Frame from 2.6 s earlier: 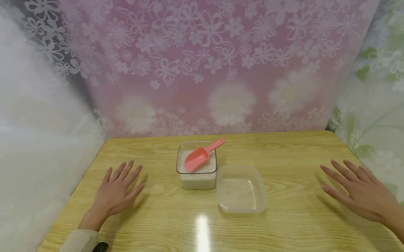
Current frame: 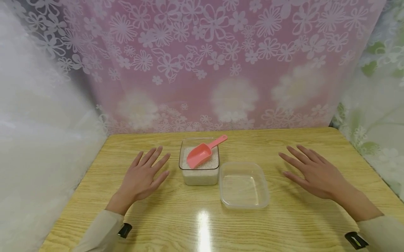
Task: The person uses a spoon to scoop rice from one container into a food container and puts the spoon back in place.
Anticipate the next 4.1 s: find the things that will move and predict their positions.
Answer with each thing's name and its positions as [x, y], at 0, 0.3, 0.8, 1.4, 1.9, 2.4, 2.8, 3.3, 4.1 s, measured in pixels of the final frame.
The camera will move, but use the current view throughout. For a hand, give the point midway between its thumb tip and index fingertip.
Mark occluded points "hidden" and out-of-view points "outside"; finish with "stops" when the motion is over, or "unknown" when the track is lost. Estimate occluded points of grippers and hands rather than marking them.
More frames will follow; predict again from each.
left hand: [174, 164] [176, 162] [179, 159] [183, 155] [188, 153] stops
right hand: [286, 164] [281, 162] [272, 157] [260, 155] [253, 154] [248, 152] [238, 145] [230, 140] [225, 133]

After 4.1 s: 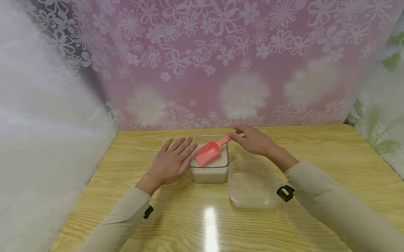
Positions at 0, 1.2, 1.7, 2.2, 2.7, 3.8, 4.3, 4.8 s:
pink plastic scoop: [213, 149] [220, 141] [222, 136] [224, 135] [221, 140] [220, 144] stops
right hand: [234, 130] [236, 127] [238, 120] [236, 121] [233, 129] [237, 133] stops

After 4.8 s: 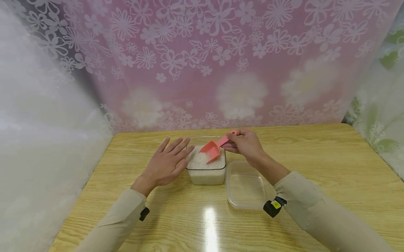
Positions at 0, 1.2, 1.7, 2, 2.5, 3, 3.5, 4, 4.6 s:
pink plastic scoop: [216, 147] [220, 143] [225, 141] [235, 144] [254, 161] [254, 179] [252, 182] stops
right hand: [232, 136] [241, 131] [247, 130] [257, 133] [276, 149] [276, 166] stops

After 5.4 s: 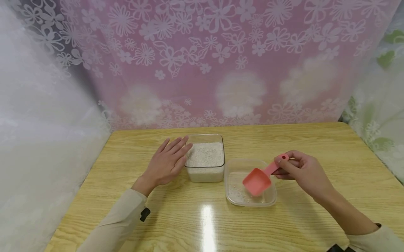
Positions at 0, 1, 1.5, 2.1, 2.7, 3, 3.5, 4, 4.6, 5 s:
pink plastic scoop: [262, 178] [263, 140] [233, 134] [220, 140] [213, 149] [211, 150] [213, 150] [219, 145] [236, 145] [249, 152]
right hand: [280, 162] [287, 126] [255, 122] [239, 128] [229, 137] [228, 138] [231, 138] [240, 135] [258, 136] [272, 144]

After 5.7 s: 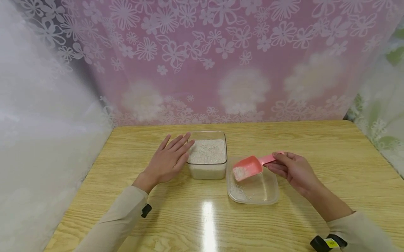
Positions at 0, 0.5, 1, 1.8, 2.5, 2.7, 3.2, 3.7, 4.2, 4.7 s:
pink plastic scoop: [254, 165] [252, 166] [252, 167] [254, 163] [259, 160] [261, 155] [259, 133] [237, 132] [224, 137] [218, 145]
right hand: [276, 156] [273, 156] [272, 154] [270, 151] [278, 148] [282, 141] [283, 120] [259, 119] [242, 122] [234, 133]

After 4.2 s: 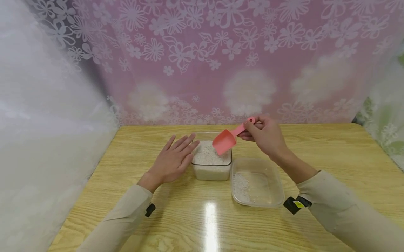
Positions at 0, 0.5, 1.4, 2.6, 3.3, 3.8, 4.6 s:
pink plastic scoop: [230, 138] [223, 146] [221, 151] [226, 146] [237, 141] [253, 147] [268, 162]
right hand: [248, 124] [240, 134] [239, 140] [249, 137] [260, 133] [278, 140] [292, 154]

